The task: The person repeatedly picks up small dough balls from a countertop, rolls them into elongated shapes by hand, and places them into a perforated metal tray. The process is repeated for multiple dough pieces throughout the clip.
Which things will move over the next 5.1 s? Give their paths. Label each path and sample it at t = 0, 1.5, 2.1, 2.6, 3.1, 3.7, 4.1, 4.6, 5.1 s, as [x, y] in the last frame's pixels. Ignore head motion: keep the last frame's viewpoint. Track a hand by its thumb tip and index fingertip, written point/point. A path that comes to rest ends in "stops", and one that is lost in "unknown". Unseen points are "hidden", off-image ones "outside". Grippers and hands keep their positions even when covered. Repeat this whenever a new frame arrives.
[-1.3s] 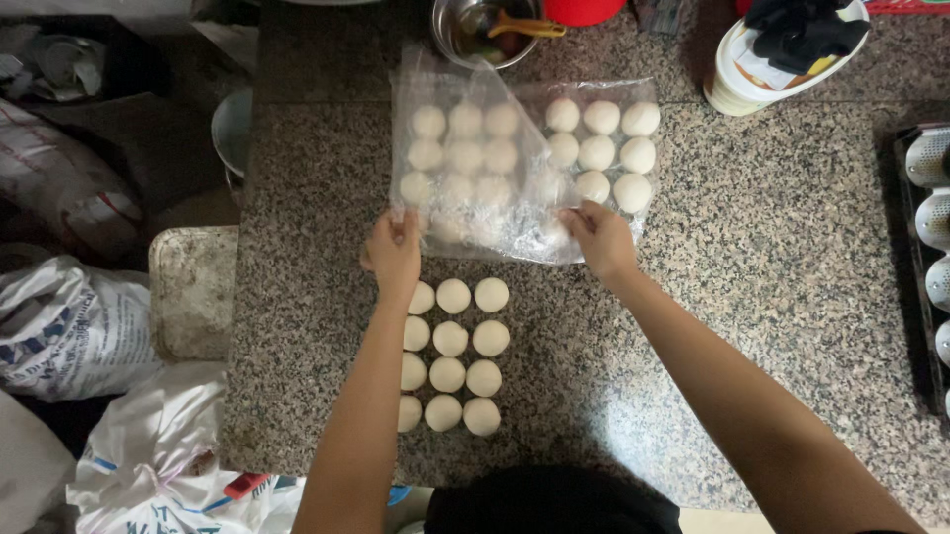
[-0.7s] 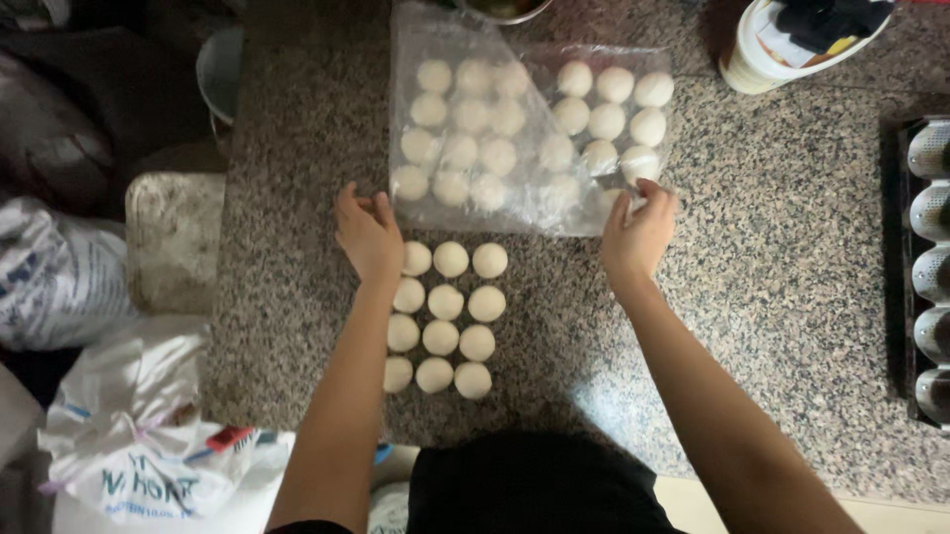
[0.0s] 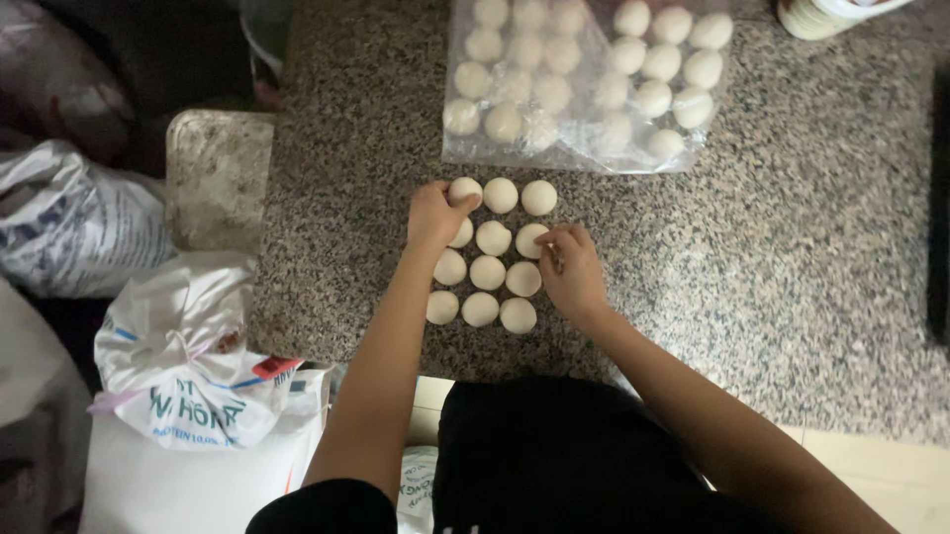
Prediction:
white dough piece: [465, 193] [936, 328] [904, 337] [886, 347] [855, 316] [827, 309] [823, 314] [825, 308] [850, 325]
left hand: [475, 201]/[456, 195] [815, 256]/[801, 260] [815, 263]/[808, 282] [750, 278]/[754, 292] [716, 311]/[713, 300] [734, 304]/[752, 272] [730, 307]/[743, 282] [736, 325]/[759, 292] [744, 321]/[762, 285]
right hand: [544, 250]/[542, 243] [920, 298]/[878, 276] [907, 282]/[844, 297] [813, 304]/[782, 302] [778, 354]/[765, 323] [773, 320]/[783, 275] [770, 327]/[775, 293] [761, 336]/[775, 296] [778, 331]/[792, 295]

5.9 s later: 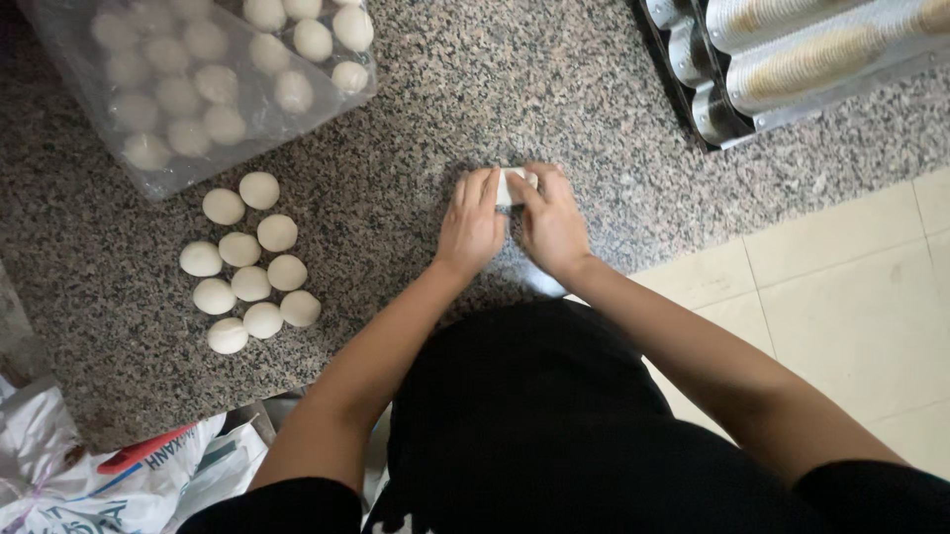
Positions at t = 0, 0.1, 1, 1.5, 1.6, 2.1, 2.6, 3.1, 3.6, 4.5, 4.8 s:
white dough piece: [509, 185] [495, 182] [499, 190] [500, 198] [500, 195] [509, 233] hidden hidden hidden [522, 204] [543, 249]
left hand: [495, 216]/[495, 172] [497, 223]/[496, 176] [493, 238]/[497, 198] [487, 232]/[495, 211] [484, 203]/[493, 183] [533, 286]/[492, 225] [540, 230]/[505, 159] [525, 133]/[500, 75] [522, 137]/[499, 77] [560, 236]/[532, 150] [513, 282]/[498, 231]
right hand: [529, 213]/[513, 181] [523, 220]/[510, 180] [518, 236]/[509, 198] [516, 235]/[506, 218] [512, 211]/[504, 200] [500, 279]/[498, 234] [489, 230]/[502, 161] [508, 134]/[517, 79] [514, 135]/[539, 77] [522, 204]/[538, 146] [568, 283]/[584, 216]

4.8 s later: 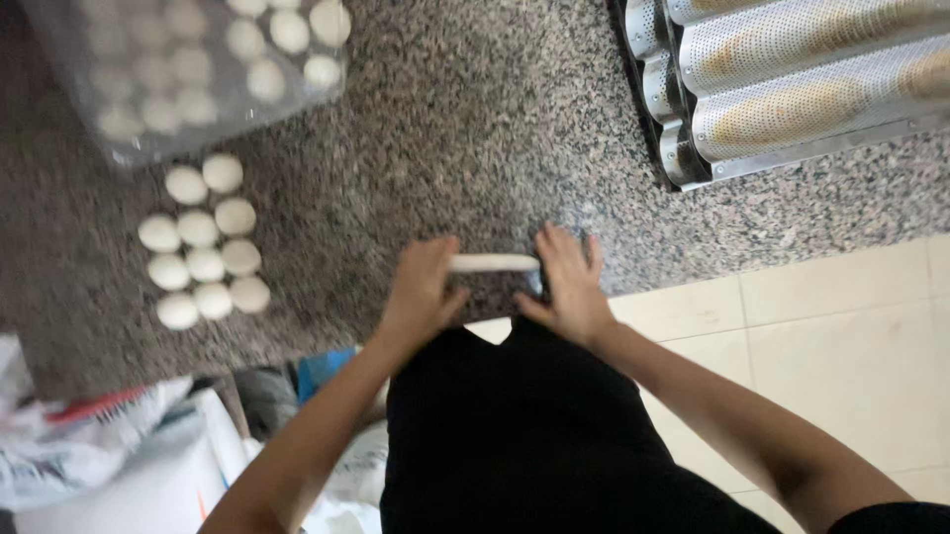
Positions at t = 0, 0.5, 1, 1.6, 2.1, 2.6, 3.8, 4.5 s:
white dough piece: [493, 264] [507, 254] [680, 250] [924, 100] [883, 93] [905, 85] stops
white dough piece: [186, 184] [186, 184] [186, 184] [186, 184] [186, 184] [186, 184] [218, 177] [380, 216]
left hand: [463, 291]/[452, 240] [465, 273]/[477, 252] [644, 277]/[636, 262] [889, 126]/[886, 97] [843, 120]/[838, 92] [827, 126]/[823, 111] [251, 182]/[227, 168] [393, 248]/[375, 204]
right hand: [519, 299]/[543, 234] [530, 269]/[531, 252] [706, 265]/[700, 238] outside [936, 94]/[919, 71] [938, 102]/[922, 76] [351, 265]/[350, 251] [409, 176]/[404, 186]

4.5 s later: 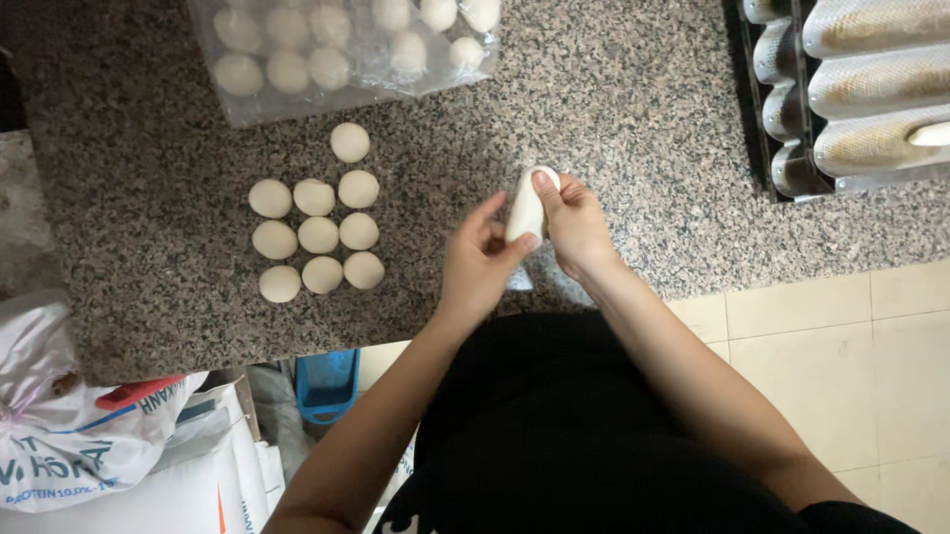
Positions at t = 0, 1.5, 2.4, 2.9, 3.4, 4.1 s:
white dough piece: [530, 208] [600, 209] [566, 192] stops
left hand: [531, 239]/[504, 196] [540, 170]/[581, 189] [527, 204]/[530, 187] [549, 221]/[552, 184] [555, 209]/[548, 174] [546, 226]/[547, 183]
right hand: [541, 172]/[528, 182] [627, 170]/[557, 197] [583, 239]/[562, 231] [578, 227]/[572, 183] [582, 199]/[570, 172] [576, 218]/[563, 187]

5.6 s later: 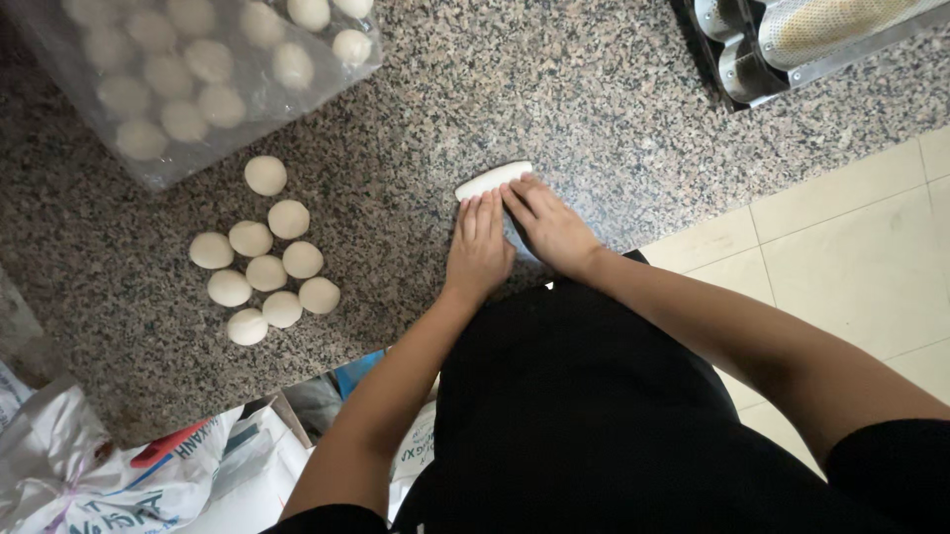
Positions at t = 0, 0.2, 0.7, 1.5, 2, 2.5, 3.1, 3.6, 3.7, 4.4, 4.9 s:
white dough piece: [494, 181] [495, 184] hidden hidden hidden [497, 147] [528, 220] [673, 181] [801, 143] outside outside
left hand: [506, 237]/[494, 191] [507, 238]/[496, 195] [494, 163]/[468, 129] [542, 207]/[494, 131] [502, 144]/[484, 79] [509, 102]/[471, 49] [501, 248]/[496, 208] [624, 220]/[617, 200] [747, 184]/[728, 159] outside outside
right hand: [524, 222]/[504, 186] [525, 228]/[508, 195] [494, 170]/[489, 140] [497, 231]/[501, 153] [479, 158]/[496, 91] [479, 95]/[481, 44] [556, 235]/[550, 185] [706, 197]/[690, 168] [830, 154]/[808, 123] outside outside

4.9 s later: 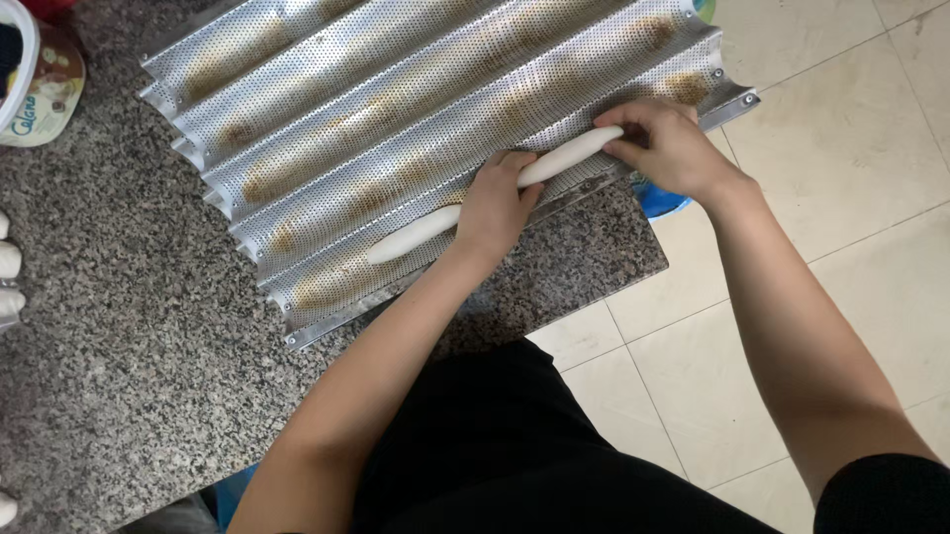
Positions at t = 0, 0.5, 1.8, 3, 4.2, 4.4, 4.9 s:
white dough piece: hidden hidden outside [13, 424] [17, 419] [11, 426] outside
left hand: [537, 188]/[531, 161] [491, 252]/[493, 226] outside [9, 427]/[63, 414] outside/[53, 378] outside/[62, 387] [96, 405]/[114, 385]
right hand: [607, 145]/[602, 123] [549, 195]/[534, 186] [16, 432]/[11, 429] [8, 392]/[28, 398] [26, 372]/[49, 383] outside/[31, 396] [61, 447]/outside

